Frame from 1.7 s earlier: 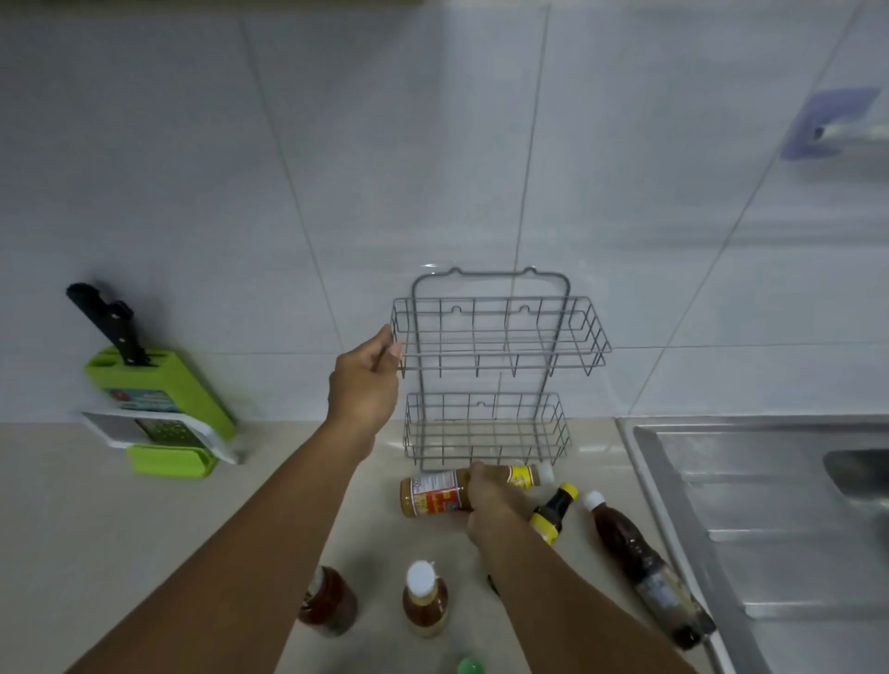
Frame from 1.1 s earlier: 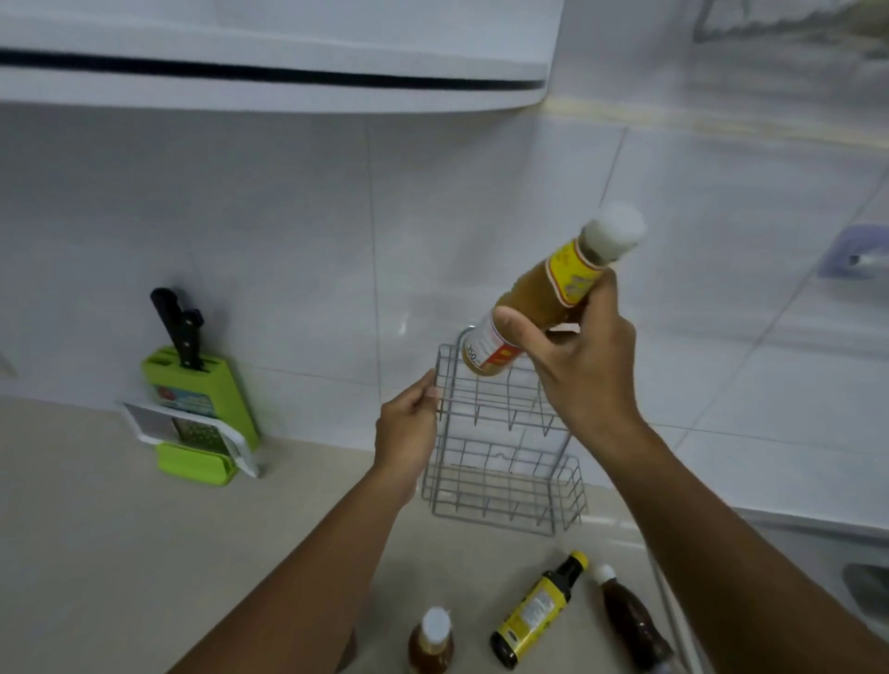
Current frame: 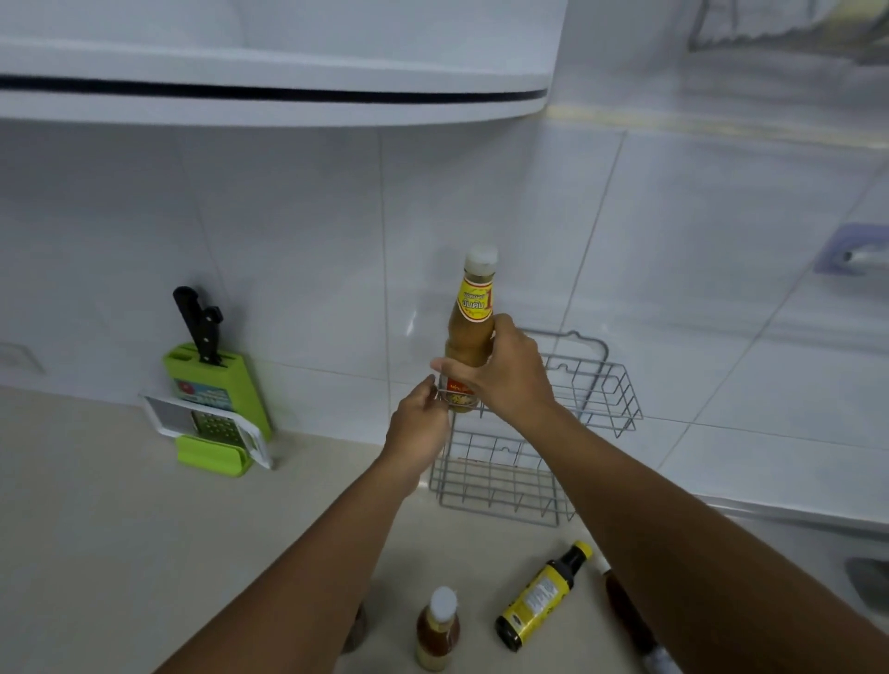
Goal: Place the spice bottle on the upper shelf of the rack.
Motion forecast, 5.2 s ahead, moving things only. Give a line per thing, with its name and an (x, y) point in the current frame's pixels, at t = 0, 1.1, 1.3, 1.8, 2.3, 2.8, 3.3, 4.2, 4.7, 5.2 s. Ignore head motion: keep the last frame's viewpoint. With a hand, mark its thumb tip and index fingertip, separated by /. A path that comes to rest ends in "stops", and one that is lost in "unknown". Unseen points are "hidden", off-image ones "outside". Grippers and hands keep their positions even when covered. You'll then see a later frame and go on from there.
yellow-capped Maggi bottle: (542, 596) (560, 582) (556, 582) (613, 470) (557, 316) (536, 353) (525, 370) (518, 368) (517, 368) (508, 357)
dark brown sauce bottle with white cap: (632, 620) (657, 627) (652, 626) (736, 511) (643, 322) (575, 356) (567, 361) (554, 359) stops
left hand: (442, 400)/(432, 377) (561, 617)/(539, 576) (553, 608)/(535, 574) (626, 476)/(608, 450) (554, 336)/(554, 282) (545, 370)/(535, 325) (528, 328)/(528, 314) (524, 324)/(514, 324) (528, 323)/(520, 323) (443, 364)/(461, 352)
right hand: (435, 364)/(479, 332) (639, 651)/(656, 620) (640, 653)/(656, 626) (698, 497)/(711, 471) (616, 351)/(636, 308) (572, 380)/(571, 333) (558, 374)/(570, 329) (535, 371)/(554, 328) (545, 374)/(554, 327) (544, 400)/(584, 348)

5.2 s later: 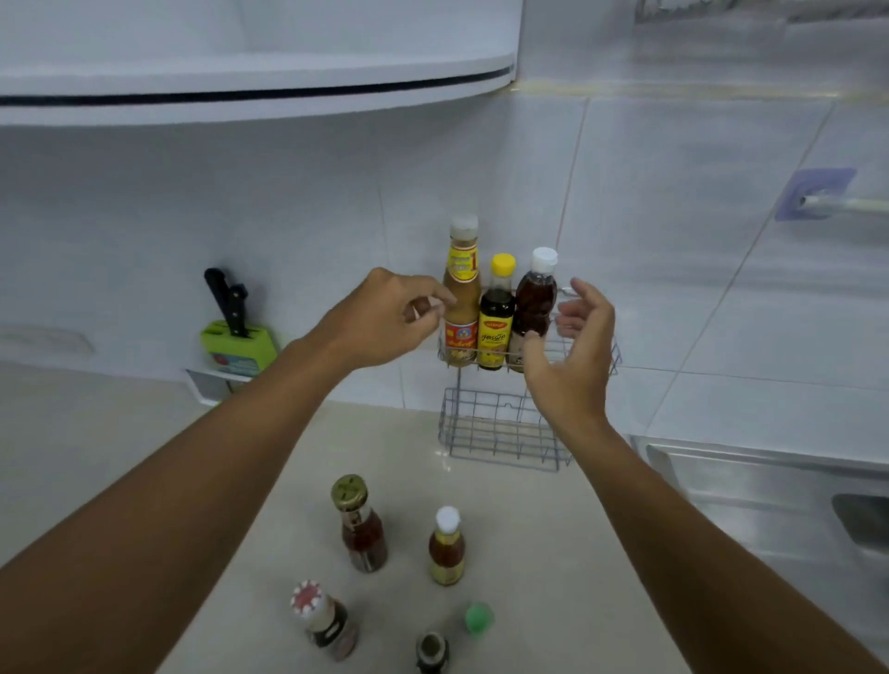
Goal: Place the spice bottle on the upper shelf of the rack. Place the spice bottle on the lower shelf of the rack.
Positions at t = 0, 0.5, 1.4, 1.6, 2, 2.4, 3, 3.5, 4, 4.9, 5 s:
red sauce bottle with gold cap: (361, 527) (339, 543) (302, 475) (306, 472) (399, 423) (470, 453) (481, 436) (483, 404) (450, 403) stops
left hand: (425, 319)/(441, 309) (324, 566)/(343, 516) (315, 517)/(337, 496) (335, 510)/(352, 490) (431, 449)/(419, 433) (497, 478)/(494, 461) (475, 479)/(480, 404) (420, 440)/(436, 420) (432, 440)/(452, 423) (410, 466)/(435, 443) (405, 491)/(435, 462)
right hand: (514, 346)/(547, 298) (329, 523)/(326, 480) (347, 440)/(345, 404) (339, 389)/(365, 374) (445, 342)/(453, 373) (527, 349)/(533, 377) (497, 414)/(504, 410) (483, 410)/(501, 397) (449, 406)/(459, 387) (471, 439)/(467, 417) (469, 472)/(456, 442)

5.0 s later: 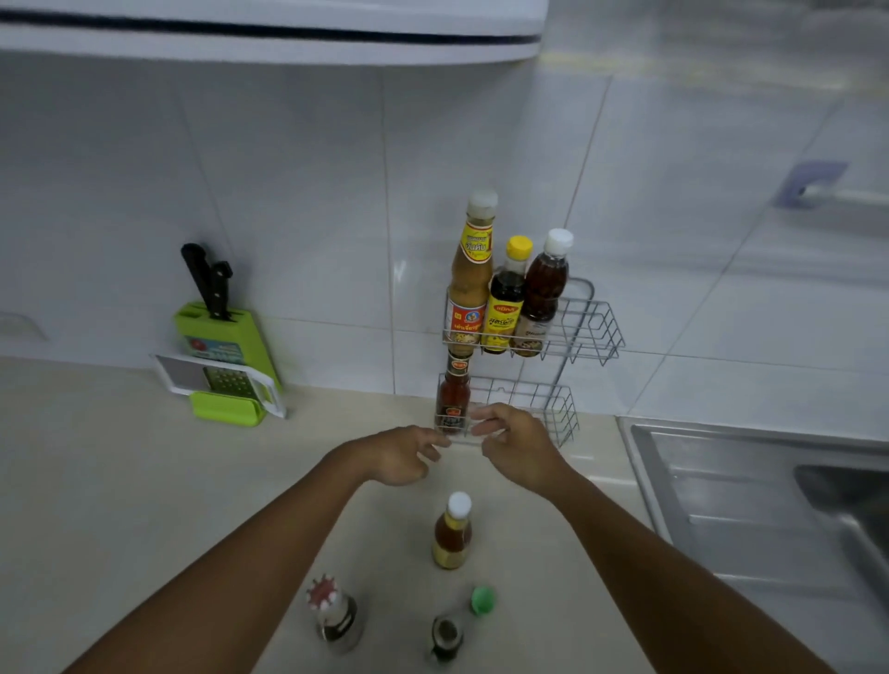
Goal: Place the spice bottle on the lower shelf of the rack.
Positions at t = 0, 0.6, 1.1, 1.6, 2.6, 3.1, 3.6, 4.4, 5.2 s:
small chili sauce bottle with yellow label: (453, 531) (460, 501) (527, 443) (538, 444) (502, 394) (484, 402) stops
small green-labelled bottle: (446, 639) (446, 639) (446, 639) (446, 639) (446, 639) (446, 639) (446, 639) (446, 639) (510, 595)
green bottle cap: (482, 599) (482, 599) (482, 599) (482, 599) (482, 599) (482, 599) (482, 599) (482, 607) (559, 579)
left hand: (418, 473)/(445, 443) (473, 558)/(473, 486) (502, 485)/(502, 420) (518, 480)/(522, 414) (442, 421)/(453, 400) (440, 423)/(450, 392) (432, 425)/(435, 403) outside/(458, 564) (527, 633)/(510, 588)
right hand: (484, 452)/(469, 423) (492, 480)/(497, 465) (606, 405)/(590, 434) (598, 410)/(595, 433) (497, 404)/(510, 377) (479, 404)/(489, 385) (487, 416)/(492, 385) (494, 646)/(466, 599) (561, 603)/(533, 558)

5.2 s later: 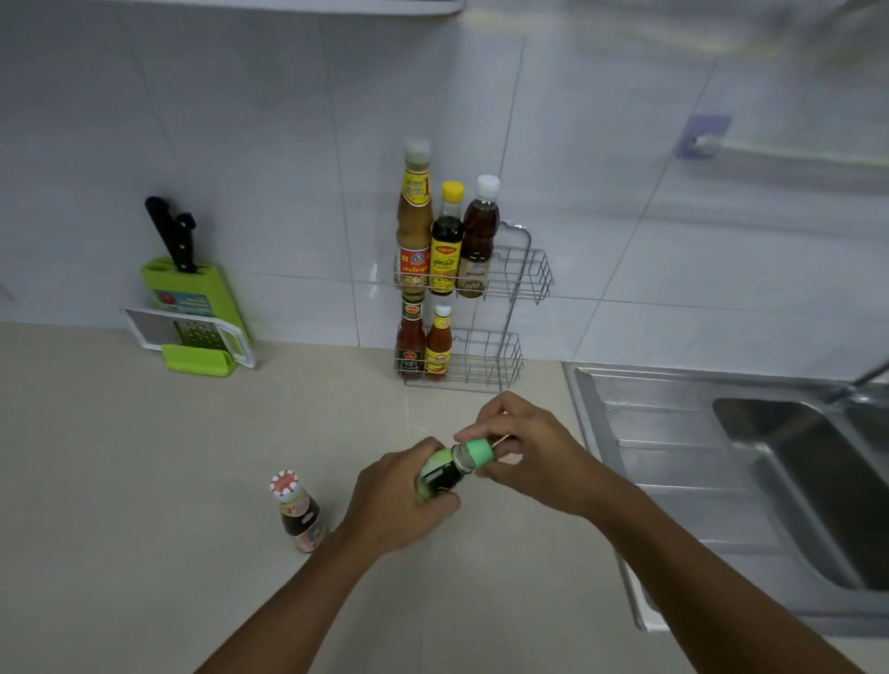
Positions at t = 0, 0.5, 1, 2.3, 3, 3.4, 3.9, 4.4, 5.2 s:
small green-labelled bottle: (442, 472) (451, 458) (458, 449) (482, 329) (461, 348) stops
green bottle cap: (478, 452) (490, 445) hidden (512, 318) (467, 330) stops
dark sauce bottle with red-and-white cap: (299, 513) (299, 513) (299, 513) (299, 513) (299, 513) (299, 513) (299, 513) (298, 508) (332, 470)
left hand: (452, 495)/(442, 466) (451, 484)/(440, 453) (458, 478)/(453, 457) (410, 346)/(398, 332) (397, 359)/(409, 340) (397, 360)/(407, 338) (365, 368)/(381, 354) (257, 503)/(298, 480) (354, 493)/(349, 477)
right hand: (479, 470)/(457, 436) (465, 410)/(482, 456) (470, 400)/(496, 440) (489, 323)/(501, 323) (454, 347)/(465, 340) (450, 359)/(464, 345) (469, 374)/(482, 349) (307, 515)/(288, 464) (371, 391)/(371, 397)

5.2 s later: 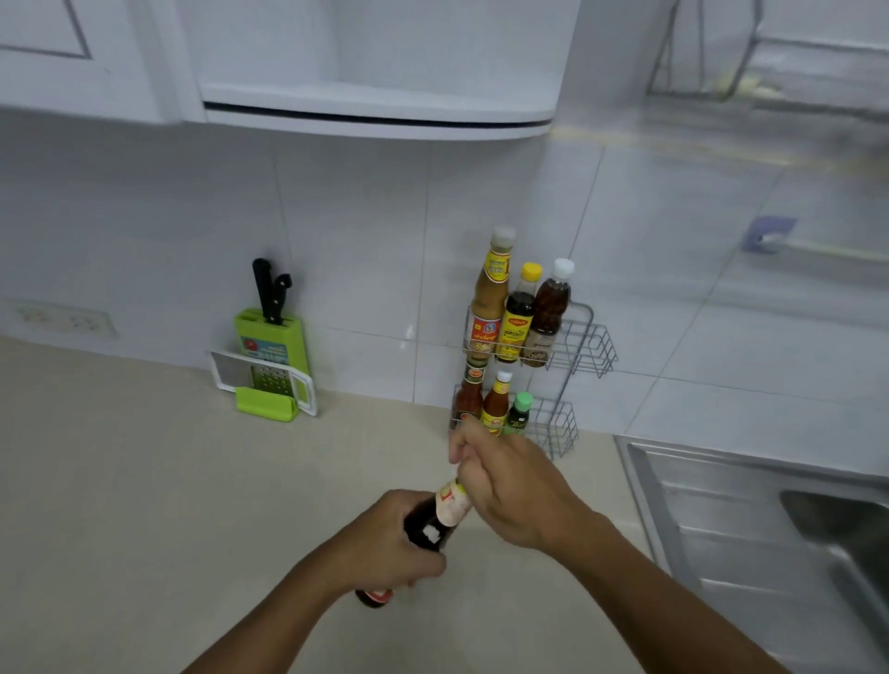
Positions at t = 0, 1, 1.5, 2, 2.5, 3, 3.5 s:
dark sauce bottle with red-and-white cap: (424, 529) (509, 495) (556, 455) (588, 397) (558, 400) (544, 409) (547, 407)
left hand: (438, 555)/(435, 539) (521, 537)/(525, 519) (570, 485)/(559, 448) (480, 429)/(467, 410) (477, 426)/(459, 400) (468, 437)/(454, 408) (463, 458)/(451, 432)
right hand: (468, 455)/(466, 461) (556, 428)/(546, 447) (552, 438)/(554, 427) (577, 399)/(588, 389) (552, 404)/(563, 399) (540, 414)/(549, 400) (554, 445)/(561, 417)

